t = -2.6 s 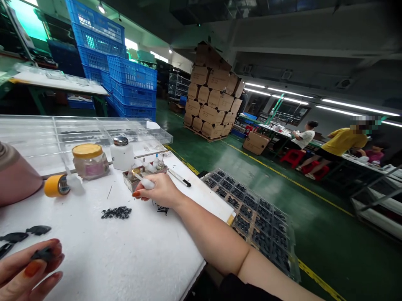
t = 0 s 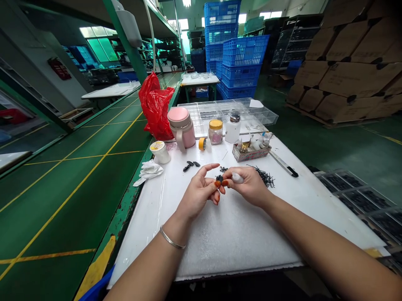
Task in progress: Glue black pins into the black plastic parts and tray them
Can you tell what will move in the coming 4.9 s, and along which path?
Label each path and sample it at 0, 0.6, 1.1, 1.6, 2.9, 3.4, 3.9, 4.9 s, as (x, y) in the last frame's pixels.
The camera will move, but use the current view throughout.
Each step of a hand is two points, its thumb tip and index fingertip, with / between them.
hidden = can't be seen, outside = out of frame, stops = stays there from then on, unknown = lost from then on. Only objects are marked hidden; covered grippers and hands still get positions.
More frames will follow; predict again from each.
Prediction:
white glue bottle: (237, 177) (262, 154) (271, 147) (264, 150) (248, 177) (247, 177) (248, 175) (257, 161)
black oval plastic part: (219, 179) (246, 156) (253, 151) (248, 154) (229, 183) (229, 183) (230, 180) hidden
left hand: (224, 180)/(219, 166) (200, 164)/(193, 155) (231, 168)/(236, 171) (231, 172)/(234, 175) (224, 174)/(223, 172) (227, 176)/(226, 176) (226, 175)/(224, 175) (222, 174)/(226, 174)
right hand: (220, 181)/(225, 186) (249, 155)/(249, 161) (259, 149)/(257, 154) (252, 152)/(251, 158) (231, 181)/(236, 190) (231, 180)/(236, 190) (232, 178)/(237, 186) (245, 163)/(253, 159)

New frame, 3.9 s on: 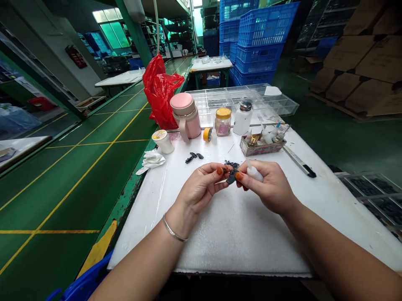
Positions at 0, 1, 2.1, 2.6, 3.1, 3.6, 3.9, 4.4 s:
white glue bottle: (254, 173) (266, 157) (269, 155) (278, 159) (273, 157) (252, 168) (254, 169) (256, 176)
black oval plastic part: (232, 176) hidden hidden (214, 159) (218, 163) (229, 166) (230, 167) (231, 172)
left hand: (227, 171)/(226, 170) (225, 170)/(229, 170) (225, 172)/(228, 172) (214, 161)/(212, 160) (216, 163)/(216, 163) (229, 170)/(228, 170) (231, 175)/(233, 174) (222, 166)/(221, 167)
right hand: (235, 175)/(239, 184) (251, 159)/(261, 155) (260, 157)/(263, 153) (273, 162)/(270, 154) (264, 160)/(271, 152) (230, 172)/(233, 173) (231, 171)/(231, 174) (234, 174)/(235, 178)

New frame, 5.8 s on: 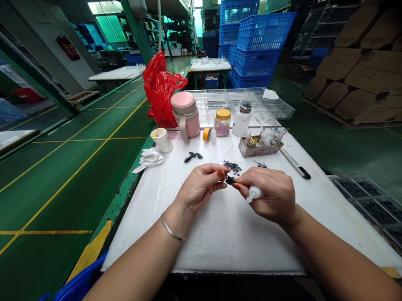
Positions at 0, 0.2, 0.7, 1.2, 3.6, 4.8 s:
white glue bottle: (254, 192) (258, 188) (258, 185) (258, 183) (250, 180) (258, 182)
left hand: (227, 171)/(227, 171) (228, 171)/(227, 173) (229, 173)/(228, 172) (229, 173)/(229, 172) (230, 177)/(220, 174) (229, 179)/(224, 177)

